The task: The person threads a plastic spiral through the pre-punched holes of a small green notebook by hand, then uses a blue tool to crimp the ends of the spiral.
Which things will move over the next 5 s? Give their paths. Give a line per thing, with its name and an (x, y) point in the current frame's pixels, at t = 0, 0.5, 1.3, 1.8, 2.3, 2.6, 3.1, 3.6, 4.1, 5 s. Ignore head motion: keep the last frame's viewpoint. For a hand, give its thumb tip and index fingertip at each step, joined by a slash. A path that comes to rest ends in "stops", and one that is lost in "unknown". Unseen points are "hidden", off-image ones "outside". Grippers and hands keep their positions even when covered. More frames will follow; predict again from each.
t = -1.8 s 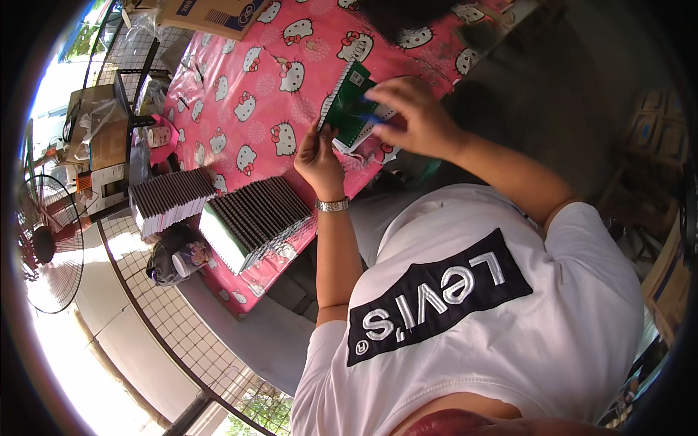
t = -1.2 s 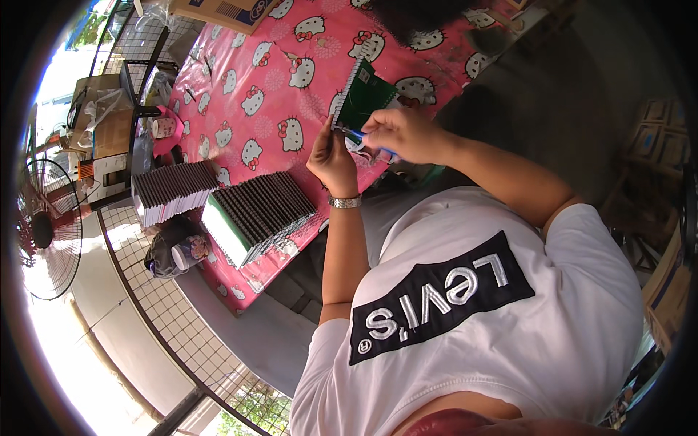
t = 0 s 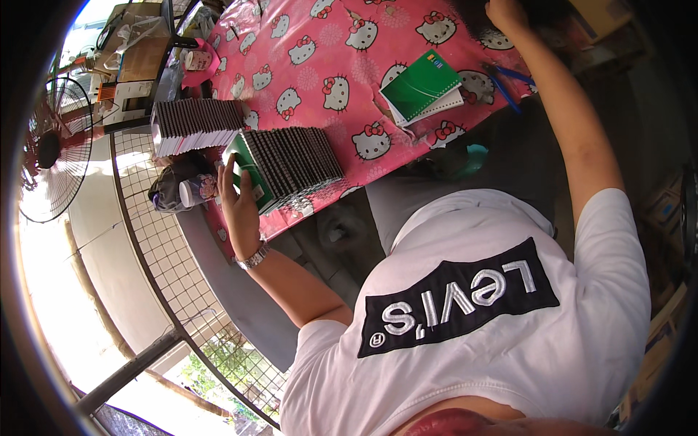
small green notebook: (421, 86) (421, 86) (421, 77) (425, 80) (427, 84) (422, 90) (419, 90) (415, 89) (402, 96) (411, 99)
dark gray-green pad: (559, 63) (559, 63) (559, 63) (559, 63) (559, 63) (559, 63) (559, 63) (559, 63) (486, 54) (457, 81)
black plastic spiral: hidden hidden (445, 97) (442, 76) (436, 80) (432, 83) (425, 87) (425, 97) (413, 99) (425, 99)
left hand: (242, 173)/(232, 158) (301, 112)/(293, 90) (437, 101)/(439, 84) (416, 85)/(415, 66) (419, 91)/(417, 74) (422, 95)/(423, 86) (418, 95)/(415, 82) (420, 106)/(420, 91) (410, 105)/(406, 91) (417, 103)/(406, 84)
right hand: (491, 2)/outside (511, 17)/outside (468, 93)/(462, 90) (454, 61)/(446, 59) (441, 106)/(434, 84) (449, 87)/(434, 75) (443, 94)/(427, 85) (435, 105)/(431, 85) (476, 68)/(470, 46) (441, 92)/(420, 83)

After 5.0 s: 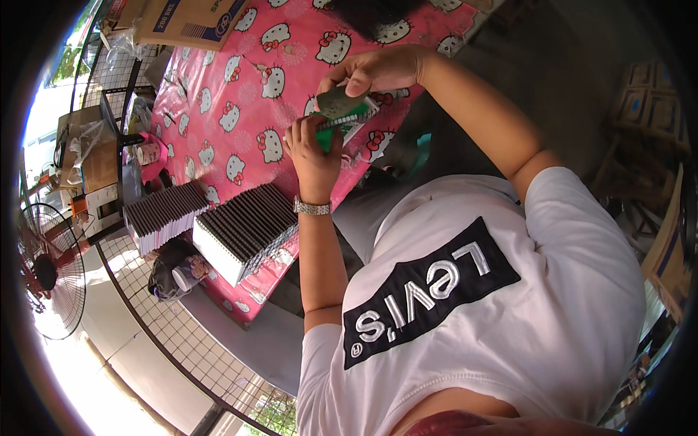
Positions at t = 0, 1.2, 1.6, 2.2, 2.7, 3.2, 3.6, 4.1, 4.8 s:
small green notebook: (333, 125) (331, 113) (329, 112) (268, 131) (216, 251) stops
blue-handled pliers: hidden (404, 70) (344, 135) (355, 100) (405, 67) stops
dark gray-green pad: (339, 102) (440, 29) stops
black plastic spiral: (342, 121) (316, 103) (316, 104) (252, 133) (224, 239) hidden hidden hidden hidden
black plastic spiral: hidden hidden hidden hidden hidden hidden hidden (368, 113) (354, 113)
left hand: (337, 128)/(320, 115) (293, 137)/(301, 133) (307, 138)/(303, 131) (262, 173)/(251, 172) (223, 281)/(215, 278) (348, 129)/(336, 112) (358, 124)/(350, 110) (359, 120)/(349, 103) (331, 115)/(331, 101)
right hand: (346, 111)/(329, 110) (406, 84)/(403, 55) (357, 145)/(339, 115) (364, 123)/(350, 97) (352, 13)/(351, 1) (339, 18)/(349, 13) (366, 36)/(354, 26) (380, 112)/(371, 101) (383, 83)/(372, 73)

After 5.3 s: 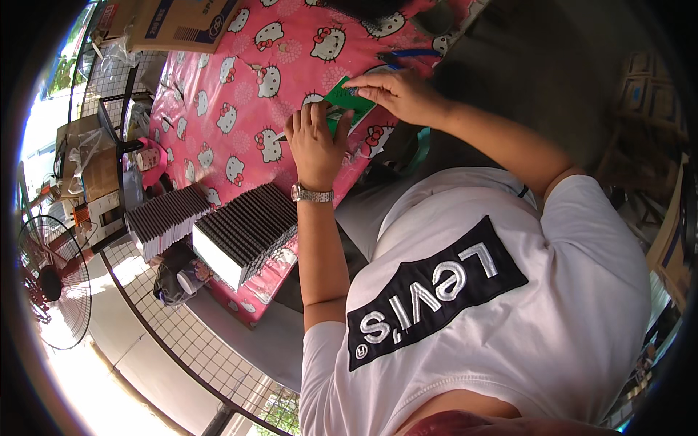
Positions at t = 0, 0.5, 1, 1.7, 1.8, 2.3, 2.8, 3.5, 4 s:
blue-handled pliers: (402, 58) (402, 58) (402, 58) (402, 58) (402, 58) (402, 58) (399, 59) (394, 61) (327, 144)
dark gray-green pad: (435, 21) (435, 21) (435, 21) (341, 74) (334, 103) (334, 94) (323, 104) (426, 18) (426, 18)
black plastic spiral: (339, 110) (339, 110) (336, 116) (327, 119) (333, 119) (333, 119) (337, 113) (311, 97) (312, 99)
left hand: (341, 113)/(328, 105) (345, 113)/(328, 110) (339, 122)/(328, 109) (332, 123)/(316, 116) (337, 125)/(320, 116) (340, 124)/(322, 113) (320, 127)/(308, 117) (302, 132)/(298, 124) (305, 135)/(298, 126)
right hand: (363, 97)/(350, 87) (367, 100)/(345, 102) (356, 109)/(345, 101) (351, 66)/(326, 75) (349, 109)/(339, 103) (349, 101)/(329, 105) (332, 97)/(320, 103) (404, 71)/(404, 40) (348, 154)/(329, 122)

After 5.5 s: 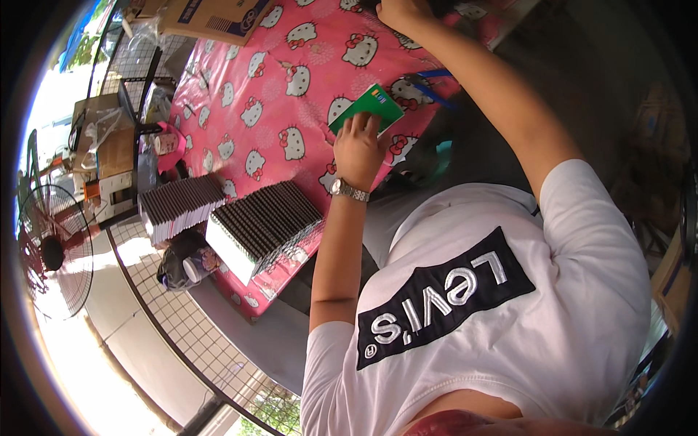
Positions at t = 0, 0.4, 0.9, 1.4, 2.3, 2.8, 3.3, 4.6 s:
dark gray-green pad: (460, 36) (460, 36) (460, 36) (460, 36) (460, 36) (392, 69) (389, 103) (466, 37)
black plastic spiral: hidden hidden (389, 113) (371, 100) (372, 108) (371, 118) (369, 120) (350, 95)
left hand: (383, 134)/(376, 119) (373, 124)/(369, 116) (368, 122)/(364, 113) (355, 115)/(354, 104) (373, 115)/(368, 100) (366, 122)/(358, 111) (376, 124)/(359, 112) (333, 125)/(331, 119)
right hand: (378, 7)/outside (414, 110)/(400, 94) (404, 118)/(394, 104) (396, 96)/(386, 86) (385, 106)/(376, 89) (409, 73)/(393, 61) (399, 94)/(382, 103) (443, 72)/(443, 44)

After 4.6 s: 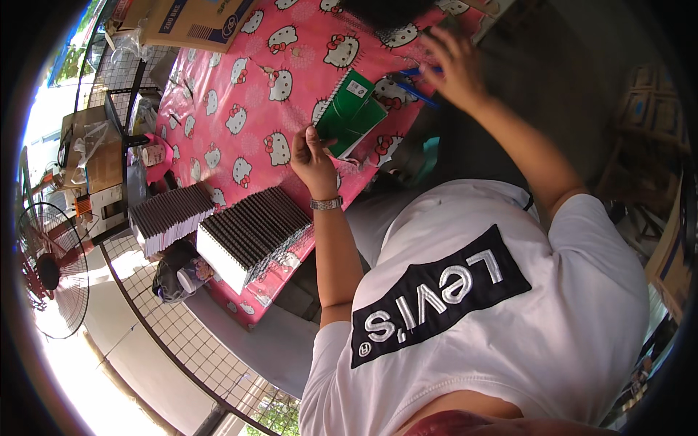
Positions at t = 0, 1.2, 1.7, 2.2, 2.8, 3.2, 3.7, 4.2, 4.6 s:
small green notebook: (346, 111) (276, 133) (218, 259) stops
blue-handled pliers: (413, 83) (379, 104) (411, 77) stops
black plastic spiral: (332, 98) (257, 135) (228, 245) hidden hidden hidden hidden hidden hidden
black plastic spiral: hidden hidden hidden hidden hidden (372, 113) (356, 106) (355, 103) (362, 102)
left hand: (316, 129)/(314, 123) (263, 176)/(253, 173) (222, 289)/(221, 292) (305, 176)/(292, 170) (360, 118)/(355, 110) (362, 120)/(354, 110) (346, 118)/(346, 104) (355, 110)/(346, 104) (364, 109)/(358, 93)
right hand: (425, 69)/(425, 41) (390, 117)/(378, 89) (379, 3)/outside outside (392, 115)/(379, 97) (387, 110)/(375, 94) (379, 101)/(372, 94) (383, 83)/(365, 84) (377, 98)/(366, 88)

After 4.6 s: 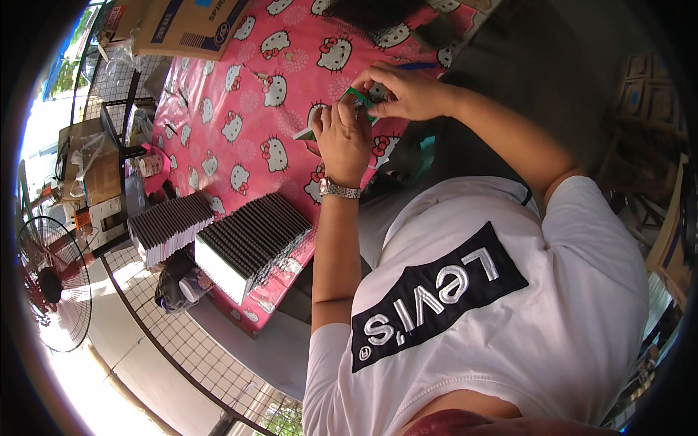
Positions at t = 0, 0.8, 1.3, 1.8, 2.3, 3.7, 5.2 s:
small green notebook: (340, 112) (340, 123) (343, 121) (342, 119) (341, 118) (291, 110) (216, 268)
blue-handled pliers: (412, 68) (412, 68) (412, 68) (412, 68) (412, 68) (326, 147) (404, 80)
dark gray-green pad: (435, 32) (359, 96) (361, 87) (333, 92) (332, 105) (427, 30) hidden
black plastic spiral: (356, 105) (351, 117) (346, 117) (340, 115) (339, 115) (283, 108) hidden
left hand: (358, 112)/(351, 96) (351, 125)/(339, 114) (335, 129)/(326, 118) (325, 129)/(316, 122) (323, 128)/(313, 121) (287, 147)/(276, 140) (197, 270)/(181, 261)
right hand: (370, 100)/(359, 90) (378, 94)/(357, 90) (363, 101)/(346, 102) (349, 93)/(333, 97) (344, 95)/(334, 94) (339, 156)/(317, 139) (400, 8)/outside

